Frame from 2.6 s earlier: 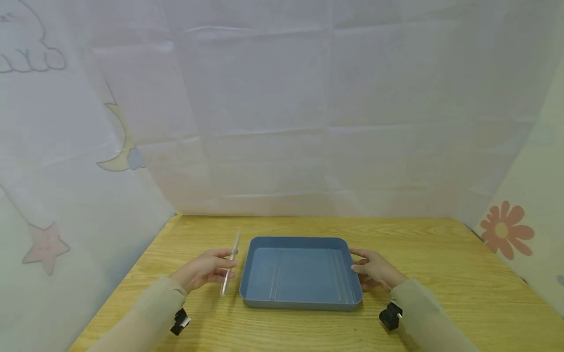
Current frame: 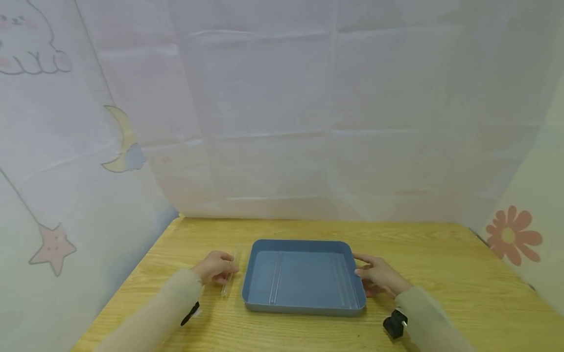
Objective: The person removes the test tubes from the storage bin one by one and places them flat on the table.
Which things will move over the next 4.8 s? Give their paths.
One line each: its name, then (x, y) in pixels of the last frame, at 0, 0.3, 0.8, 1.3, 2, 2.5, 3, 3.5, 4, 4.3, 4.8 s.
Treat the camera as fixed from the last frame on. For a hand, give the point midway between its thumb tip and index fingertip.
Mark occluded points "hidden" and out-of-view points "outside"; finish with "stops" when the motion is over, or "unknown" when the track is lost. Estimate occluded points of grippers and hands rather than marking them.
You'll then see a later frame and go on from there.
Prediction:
left hand: (240, 266) (240, 268) (243, 274) (242, 276) (226, 263) (225, 260) (237, 264) (246, 267) (254, 265) (261, 266) (270, 269)

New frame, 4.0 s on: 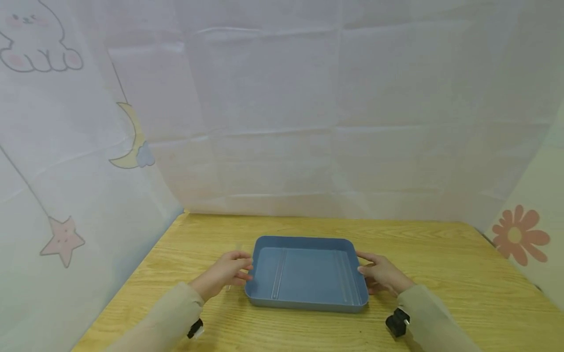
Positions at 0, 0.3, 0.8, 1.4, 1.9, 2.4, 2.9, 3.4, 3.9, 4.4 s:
clear glass test tube: (279, 274) (279, 274) (279, 274) (279, 274) (279, 274) (277, 275) (276, 274) (273, 269) (259, 269) (252, 270)
left hand: (256, 261) (263, 262) (272, 265) (278, 265) (285, 266) (285, 274) (285, 272) (281, 266) (270, 262) (262, 264)

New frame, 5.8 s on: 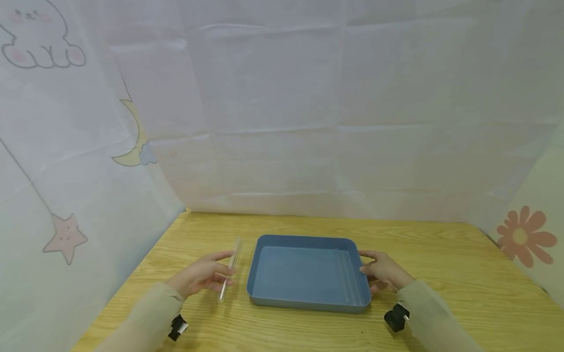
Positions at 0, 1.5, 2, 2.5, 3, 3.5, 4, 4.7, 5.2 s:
clear glass test tube: (230, 270) (221, 262) stops
left hand: (238, 263) (229, 257) (227, 256) (226, 255) (225, 257) (225, 258) (227, 260) (222, 259) (218, 257)

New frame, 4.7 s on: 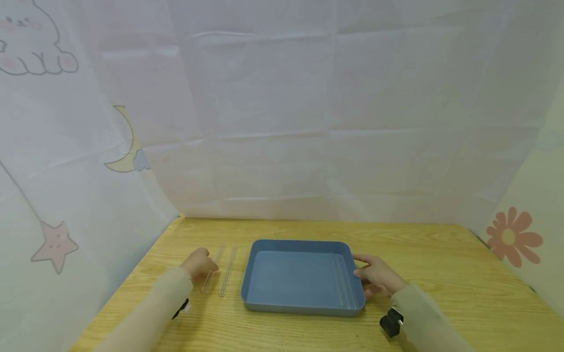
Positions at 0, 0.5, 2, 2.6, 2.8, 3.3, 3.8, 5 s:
left hand: (217, 264) (212, 262) (230, 267) (237, 272) (240, 273) (249, 273) (256, 274) (275, 271)

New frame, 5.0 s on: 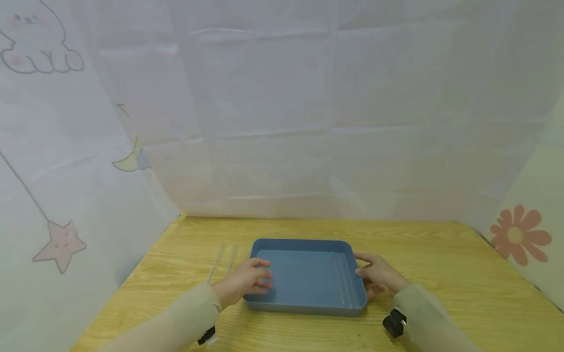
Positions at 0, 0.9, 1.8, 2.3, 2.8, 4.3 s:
left hand: (275, 271) (295, 273) (313, 273) (320, 270) (328, 274) (337, 273)

